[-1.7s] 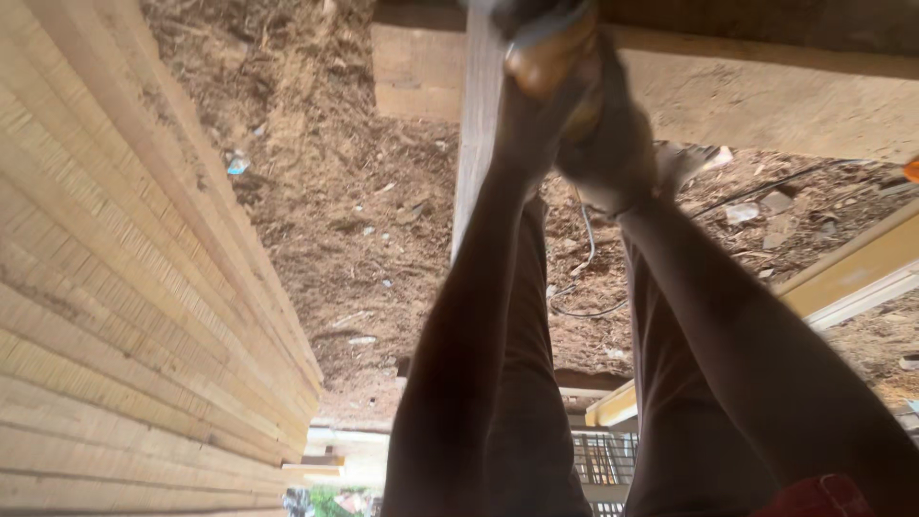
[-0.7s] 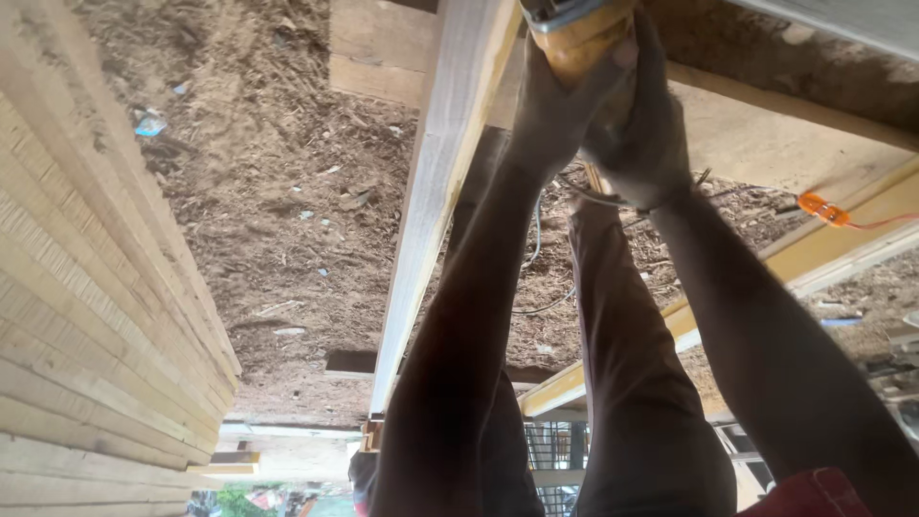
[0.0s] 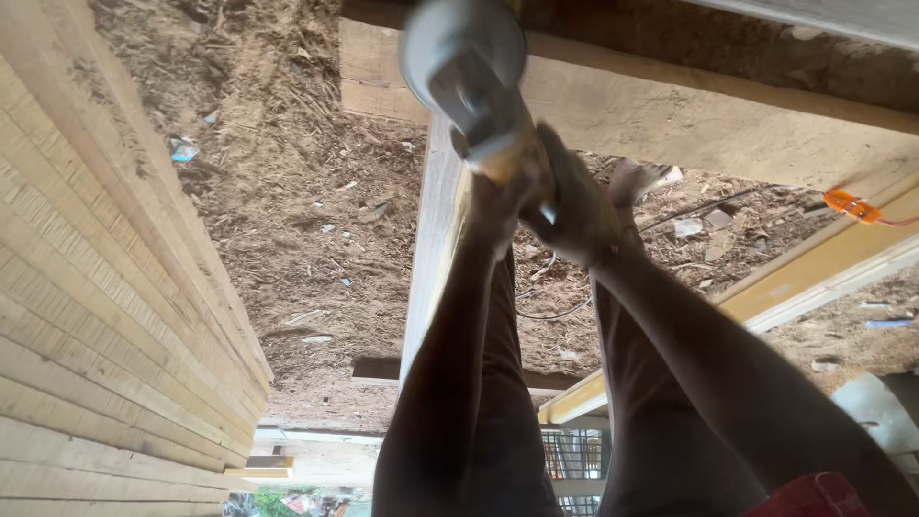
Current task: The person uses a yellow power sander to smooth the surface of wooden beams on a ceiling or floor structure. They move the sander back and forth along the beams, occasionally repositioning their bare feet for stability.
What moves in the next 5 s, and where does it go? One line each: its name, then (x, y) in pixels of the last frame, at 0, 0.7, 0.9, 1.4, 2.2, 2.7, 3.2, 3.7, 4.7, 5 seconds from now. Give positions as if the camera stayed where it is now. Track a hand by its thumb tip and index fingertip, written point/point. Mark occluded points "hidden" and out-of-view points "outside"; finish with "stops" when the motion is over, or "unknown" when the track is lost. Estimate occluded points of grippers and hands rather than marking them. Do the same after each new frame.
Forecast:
yellow power sander: (500, 146) (671, 97) (717, 99) outside (533, 103) (593, 88) (877, 97) (543, 45) (515, 155) (594, 86)
left hand: (533, 172)/(523, 138) (698, 117)/(668, 75) (749, 122)/(713, 79) outside/(912, 107) (567, 124)/(525, 71) (624, 128)/(595, 87) (587, 33)/outside (581, 69)/(533, 59) (543, 171)/(539, 147) (615, 101)/(577, 64)
right hand: (515, 210)/(551, 125) (650, 152)/(727, 73) (705, 159)/(785, 85) (880, 171)/outside (525, 158)/(603, 80) (589, 144)/(620, 89) (833, 138)/(892, 107) (537, 98)/(604, 33) (520, 197)/(544, 129) (574, 137)/(642, 67)

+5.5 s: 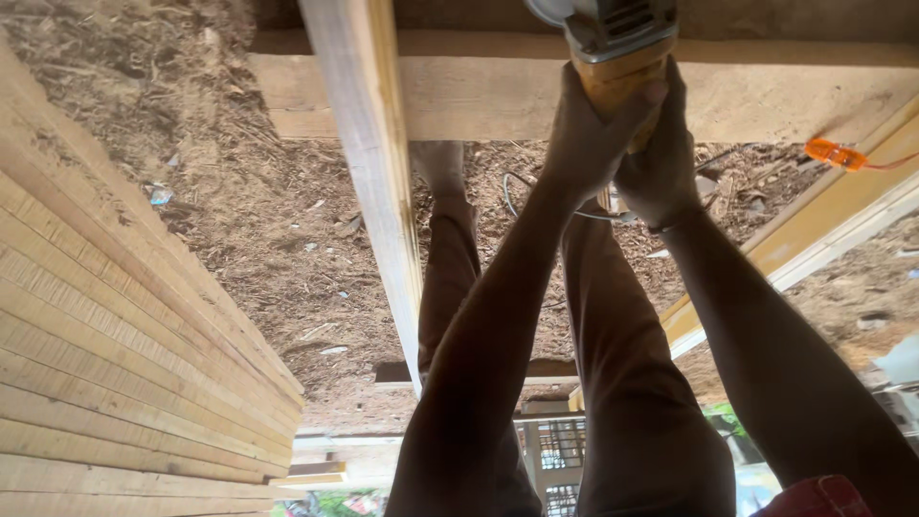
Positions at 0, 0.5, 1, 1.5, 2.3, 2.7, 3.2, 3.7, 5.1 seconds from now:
yellow power sander: (623, 78) (846, 96) (910, 103) (544, 95) (243, 68) (398, 78) (708, 42) (374, 0) (366, 66)
left hand: (657, 90)/(599, 59) (906, 120)/(804, 76) outside/(906, 73) (593, 118)/(529, 66) (275, 89)/(265, 53) (430, 95)/(428, 69) outside (393, 46)/(366, 30) (393, 80)/(374, 48)
right hand: (592, 129)/(665, 51) (793, 139)/(872, 80) (829, 135)/(889, 107) (510, 150)/(602, 87) (277, 142)/(298, 40) (395, 115)/(429, 37) (658, 85)/(724, 37) (371, 78)/outside (360, 127)/(399, 41)

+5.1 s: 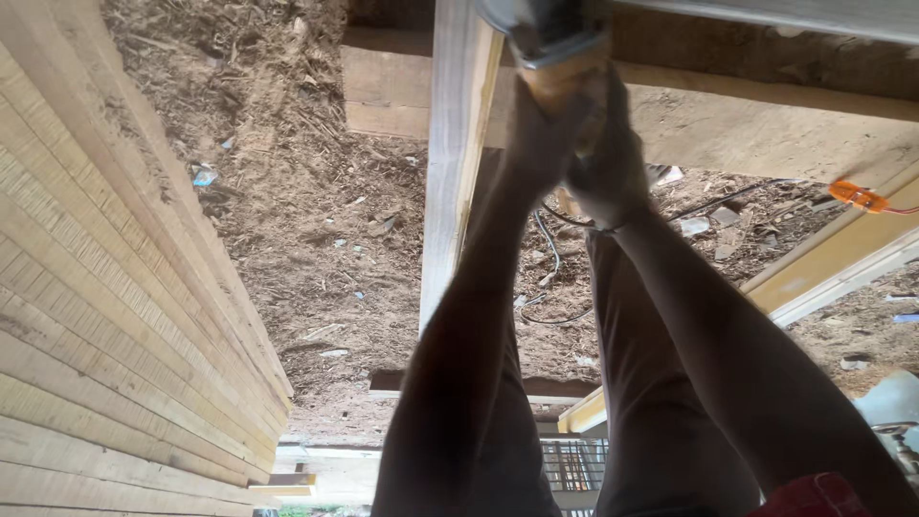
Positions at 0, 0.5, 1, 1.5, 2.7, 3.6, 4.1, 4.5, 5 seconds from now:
yellow power sander: (561, 78) (788, 88) outside outside (417, 72) outside (712, 80) (472, 81) (432, 160)
left hand: (590, 92)/(556, 61) (850, 97)/(756, 71) outside outside (429, 97)/(412, 64) (582, 26)/outside (650, 156)/(588, 108) (502, 102)/(460, 74) (461, 176)/(451, 151)
right hand: (545, 133)/(611, 59) (736, 135)/(811, 75) outside outside (437, 151)/(483, 54) outside (620, 130)/(700, 68) (447, 144)/(516, 65) (426, 209)/(461, 138)

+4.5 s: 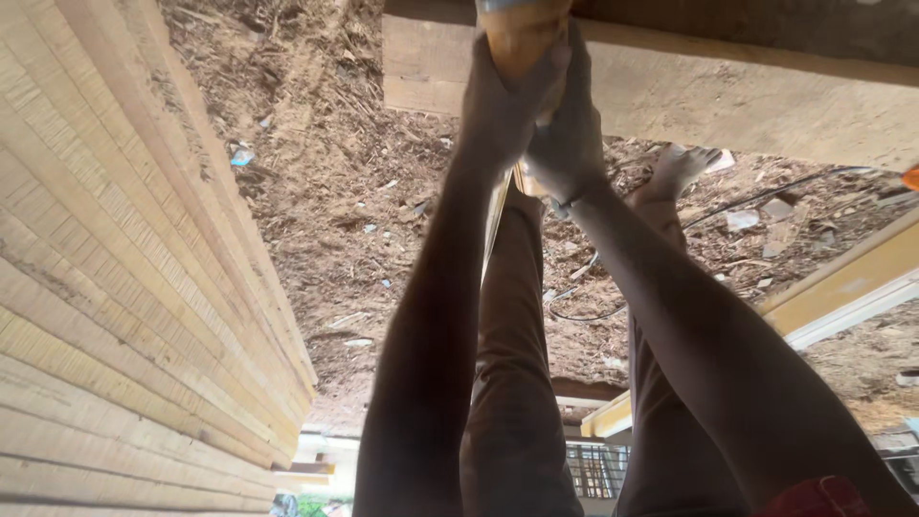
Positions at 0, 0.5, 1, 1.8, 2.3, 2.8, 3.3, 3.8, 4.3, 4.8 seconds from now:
yellow power sander: (524, 34) (474, 128) (493, 117) (791, 27) outside (607, 7) (545, 131) (521, 196) (480, 275) (437, 327)
left hand: (560, 53)/(508, 31) (506, 143)/(493, 121) (522, 137)/(512, 115) (841, 46)/(786, 20) unknown
right hand: (493, 106)/(574, 15) (467, 180)/(507, 103) (493, 158)/(520, 80) (748, 82)/(811, 35) (887, 70)/outside (594, 73)/outside (545, 182)/(557, 108) (522, 226)/(514, 183) (493, 294)/(476, 267) (457, 335)/(438, 321)

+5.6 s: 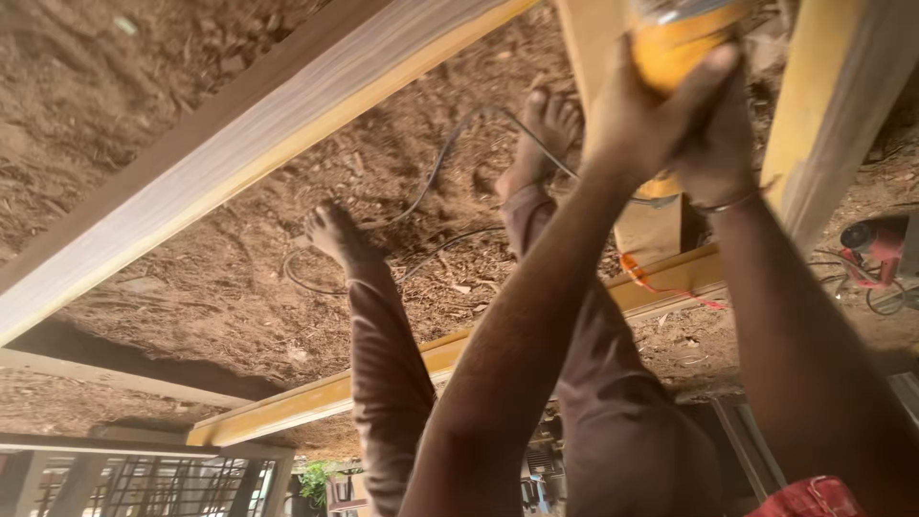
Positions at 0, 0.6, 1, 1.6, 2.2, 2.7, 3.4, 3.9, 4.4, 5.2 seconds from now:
yellow power sander: (682, 49) (839, 39) (737, 5) (501, 120) (250, 204) (101, 231) (619, 39) (833, 12) outside outside
left hand: (736, 60)/(622, 33) outside (801, 16)/outside (535, 128)/(481, 100) (257, 213)/(254, 184) (100, 242)/(132, 204) (678, 44)/(614, 3) outside outside outside
right hand: (677, 77)/(701, 8) (825, 19)/outside (688, 65)/(769, 1) (485, 176)/(532, 99) (265, 243)/(259, 191) (186, 257)/(152, 194) (601, 101)/(673, 15) outside outside outside

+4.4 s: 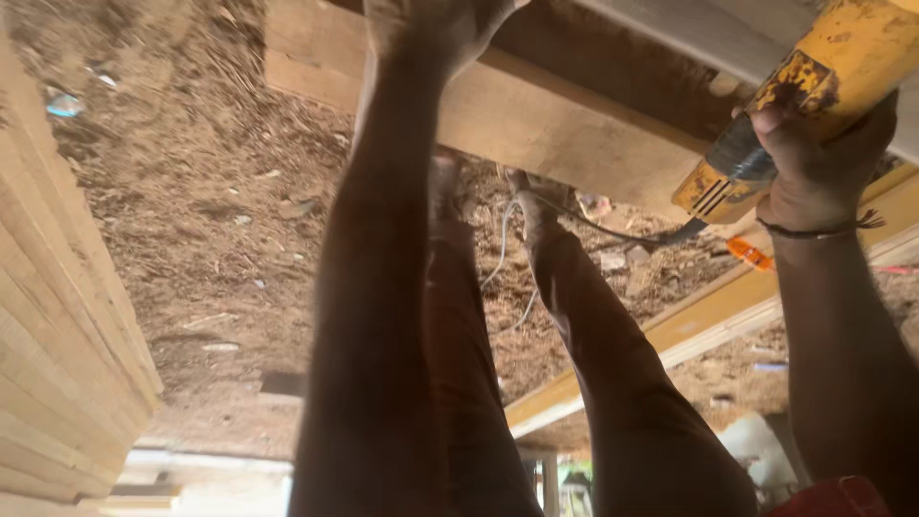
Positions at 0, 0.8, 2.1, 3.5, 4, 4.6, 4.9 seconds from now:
yellow power sander: (833, 72) (371, 86) (441, 107) (739, 218) (599, 144) (313, 49) (313, 99)
left hand: (497, 40)/outside (412, 102)/(394, 78) (458, 116)/(444, 90) (659, 171)/(622, 91) (388, 87)/outside (330, 60)/(321, 52) (326, 109)/(322, 98)
right hand: (754, 113)/(803, 74) (376, 149)/(397, 48) (421, 138)/(467, 76) (738, 237)/(760, 224) (578, 167)/(629, 143) (289, 97)/(343, 31) (283, 146)/(338, 76)

